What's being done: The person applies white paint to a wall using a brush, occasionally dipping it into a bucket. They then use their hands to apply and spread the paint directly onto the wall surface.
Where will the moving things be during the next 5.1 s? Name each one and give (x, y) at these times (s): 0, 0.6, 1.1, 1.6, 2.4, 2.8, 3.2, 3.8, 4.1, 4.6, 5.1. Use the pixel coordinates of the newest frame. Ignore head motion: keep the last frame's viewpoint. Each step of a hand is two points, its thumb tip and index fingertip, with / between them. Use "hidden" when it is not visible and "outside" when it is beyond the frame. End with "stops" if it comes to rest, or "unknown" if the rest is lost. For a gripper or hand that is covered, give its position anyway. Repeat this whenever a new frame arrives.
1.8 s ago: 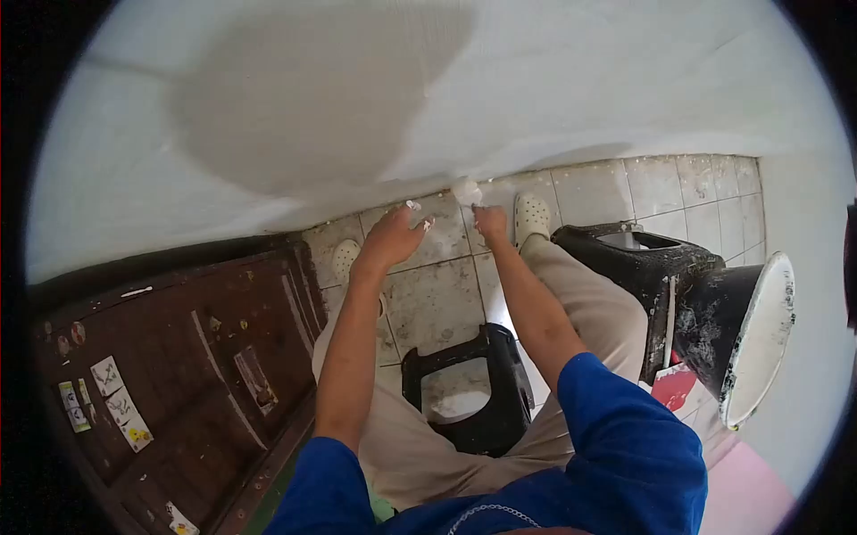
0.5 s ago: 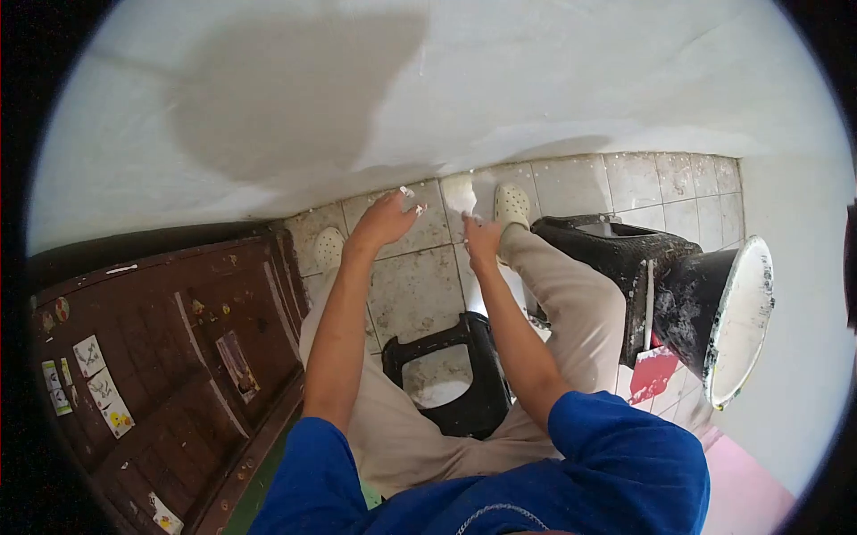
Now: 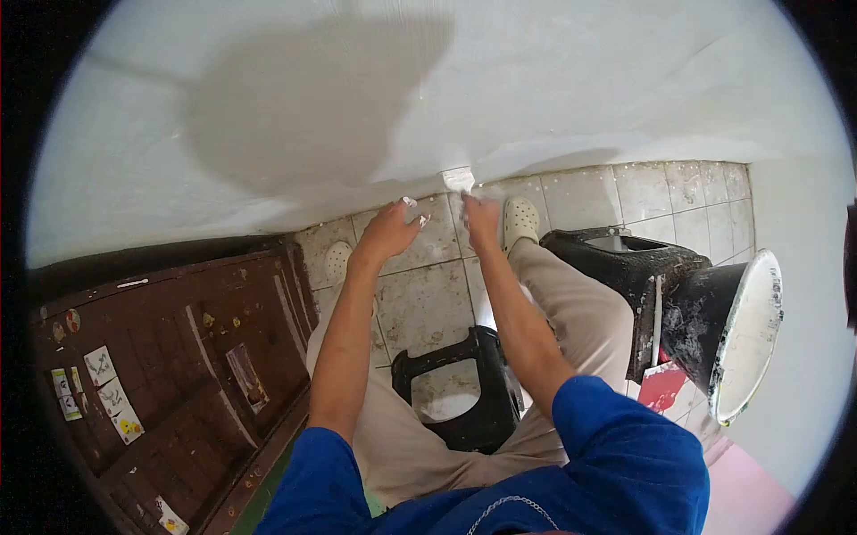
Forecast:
wide white paintbrush: (461, 182) (474, 190) (536, 176) (778, 347) (721, 351) (754, 392) (754, 416) (754, 422) (750, 418) (755, 425) (759, 410)
left hand: (425, 216)/(409, 205) (430, 216)/(414, 205) (442, 237)/(427, 219) (661, 389)/(658, 350) (715, 411)/(736, 373) (711, 416)/(742, 383) (699, 421)/(731, 381) (691, 419)/(723, 377) (688, 423)/(725, 382) (685, 418)/(723, 376) (645, 404)/(660, 375)
right hand: (464, 191)/(464, 206) (474, 200)/(475, 213) (550, 205)/(540, 214) (771, 378)/(761, 377) (724, 359)/(731, 356) (751, 416)/(756, 410) (741, 441)/(748, 431) (740, 440)/(745, 433) (736, 433)/(727, 435) (741, 438)/(734, 434) (737, 433)/(741, 417)

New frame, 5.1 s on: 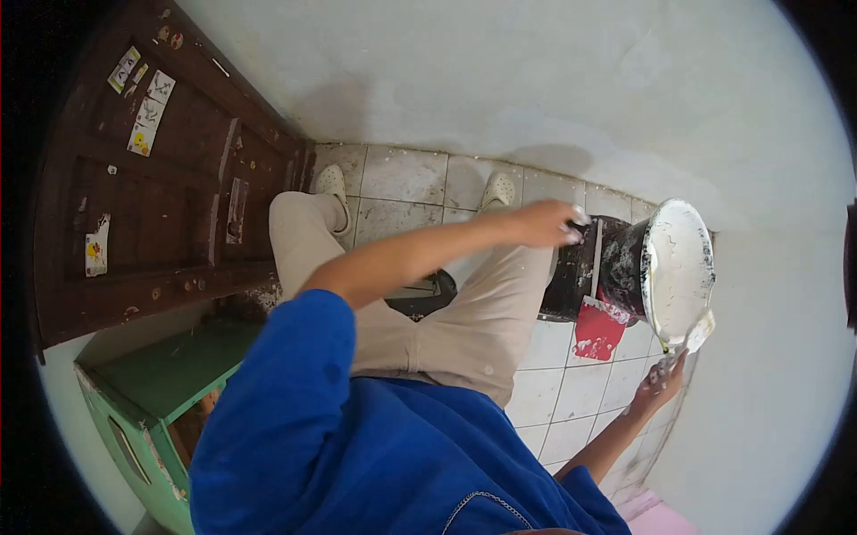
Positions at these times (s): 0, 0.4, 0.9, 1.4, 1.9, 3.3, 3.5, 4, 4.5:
wide white paintbrush: (695, 338) (689, 244) (401, 134) (391, 133) (395, 135) (395, 134) stops
left hand: (572, 237)/(584, 221) (393, 170)/(391, 167) (363, 134)/(358, 138) (367, 144)/(361, 142) (367, 136)/(361, 127) stops
right hand: (674, 359)/(676, 349) (674, 280)/(668, 263) (399, 151)/(402, 157) (385, 144)/(388, 150) (389, 144)/(391, 148) (390, 143)/(390, 148) (387, 133)/(389, 138) stops

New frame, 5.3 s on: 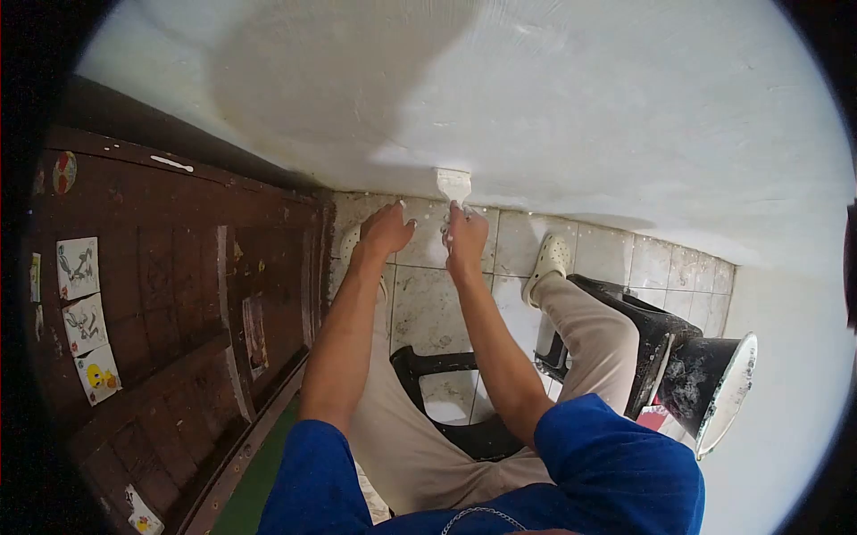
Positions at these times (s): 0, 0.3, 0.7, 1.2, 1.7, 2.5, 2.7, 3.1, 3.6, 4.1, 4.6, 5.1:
wide white paintbrush: (454, 187) (450, 200) (440, 219) (455, 185) (443, 193) (412, 187) (409, 185) (409, 208) (385, 168) (417, 195) (433, 217) (414, 205)
left hand: (411, 223)/(399, 208) (409, 226)/(396, 210) (409, 224)/(397, 208) (410, 225)/(397, 207) (408, 226)/(395, 209) (389, 223)/(377, 210) (373, 222)/(368, 215) (374, 221)/(371, 218) (362, 226)/(357, 223) (368, 222)/(364, 219) (376, 225)/(374, 221) (378, 224)/(376, 221)
right hand: (454, 203)/(447, 214) (448, 227)/(442, 240) (437, 228)/(434, 235) (449, 215)/(441, 226) (440, 209)/(438, 221) (412, 214)/(410, 227) (407, 212)/(404, 225) (408, 221)/(406, 232) (381, 201)/(376, 209) (415, 210)/(414, 221) (431, 229)/(432, 237) (413, 226)/(412, 241)

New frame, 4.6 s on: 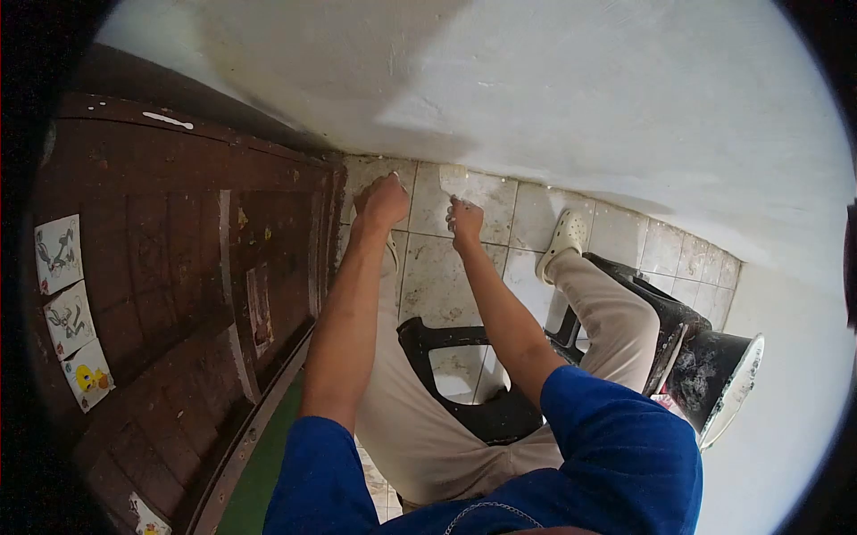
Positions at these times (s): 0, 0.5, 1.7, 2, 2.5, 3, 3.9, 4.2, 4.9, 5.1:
wide white paintbrush: (454, 185) (436, 171) (440, 166) (445, 159) (424, 176) (432, 167) (497, 180) (756, 315) (726, 409) (714, 399)
left hand: (395, 191)/(392, 186) (397, 190)/(394, 186) (399, 191)/(396, 186) (397, 193)/(394, 189) (397, 190)/(393, 183) (391, 193)/(387, 188) (405, 184)/(399, 175) (536, 276)/(539, 256) (701, 440)/(718, 425) (701, 440)/(718, 425)
right hand: (452, 197)/(452, 205) (434, 193)/(433, 210) (441, 183)/(438, 196) (442, 176)/(442, 188) (425, 198)/(422, 210) (431, 188)/(430, 200) (501, 217)/(497, 228) (739, 356)/(734, 343) (725, 422)/(726, 417) (717, 411)/(716, 407)

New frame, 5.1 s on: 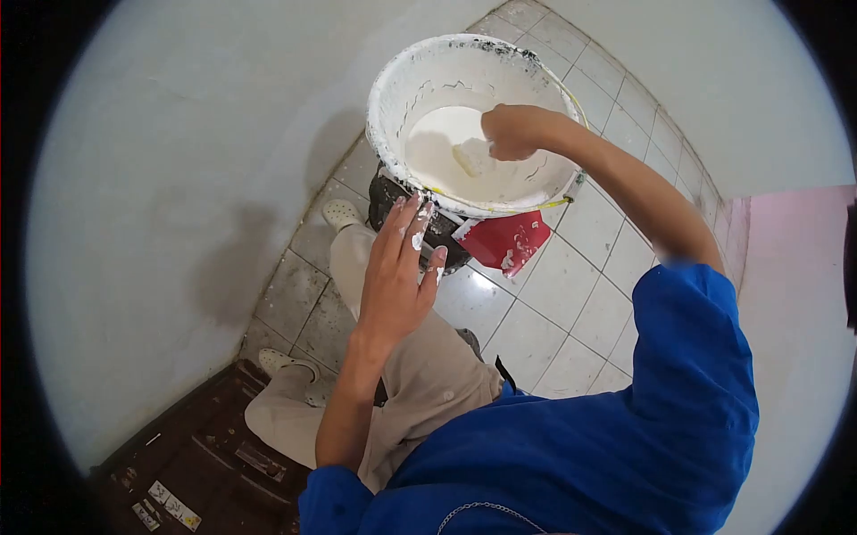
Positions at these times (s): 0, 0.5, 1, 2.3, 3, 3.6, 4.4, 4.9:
wide white paintbrush: (475, 155) (481, 149) (541, 179) (562, 172) (272, 268) (225, 365) (228, 358) (213, 358)
left hand: (438, 251)/(427, 209) (440, 249)/(424, 205) (439, 252)/(420, 207) (333, 366)/(324, 341) (246, 407)/(245, 399) (233, 383)/(230, 382) (231, 376)/(225, 377) (229, 377)/(225, 376)
right hand: (505, 150)/(509, 146) (509, 147)/(517, 141) (577, 232)/(578, 206) (584, 207)/(572, 204) (307, 302)/(300, 295) (234, 372)/(241, 377) (234, 363)/(241, 367) (221, 363)/(226, 369)

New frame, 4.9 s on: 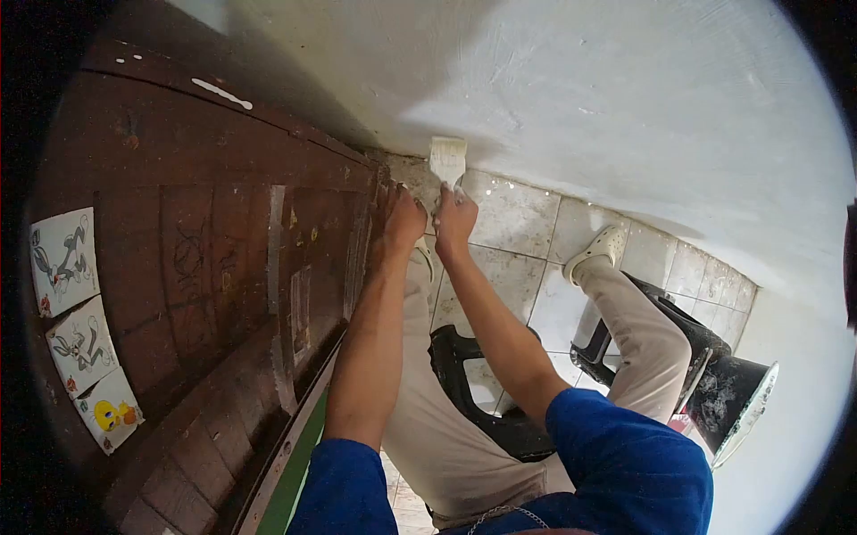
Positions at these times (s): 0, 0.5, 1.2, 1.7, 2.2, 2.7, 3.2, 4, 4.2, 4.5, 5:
wide white paintbrush: (447, 165) (456, 169) (466, 168) (469, 160) (477, 157) (477, 175) (477, 161) (443, 170) (449, 177) (443, 157) (445, 172)
left hand: (417, 200)/(402, 182) (420, 198)/(407, 184) (426, 202)/(412, 189) (426, 204)/(415, 193) (425, 203)/(417, 190) (426, 199)/(415, 188) (429, 200)/(420, 188) (420, 202)/(411, 195) (421, 198)/(409, 190) stops
right hand: (446, 184)/(440, 197) (453, 192)/(450, 206) (463, 179)/(458, 192) (464, 175)/(462, 188) (478, 173)/(476, 187) (470, 193)/(463, 204) (473, 191)/(464, 206) (439, 184)/(437, 194) stops

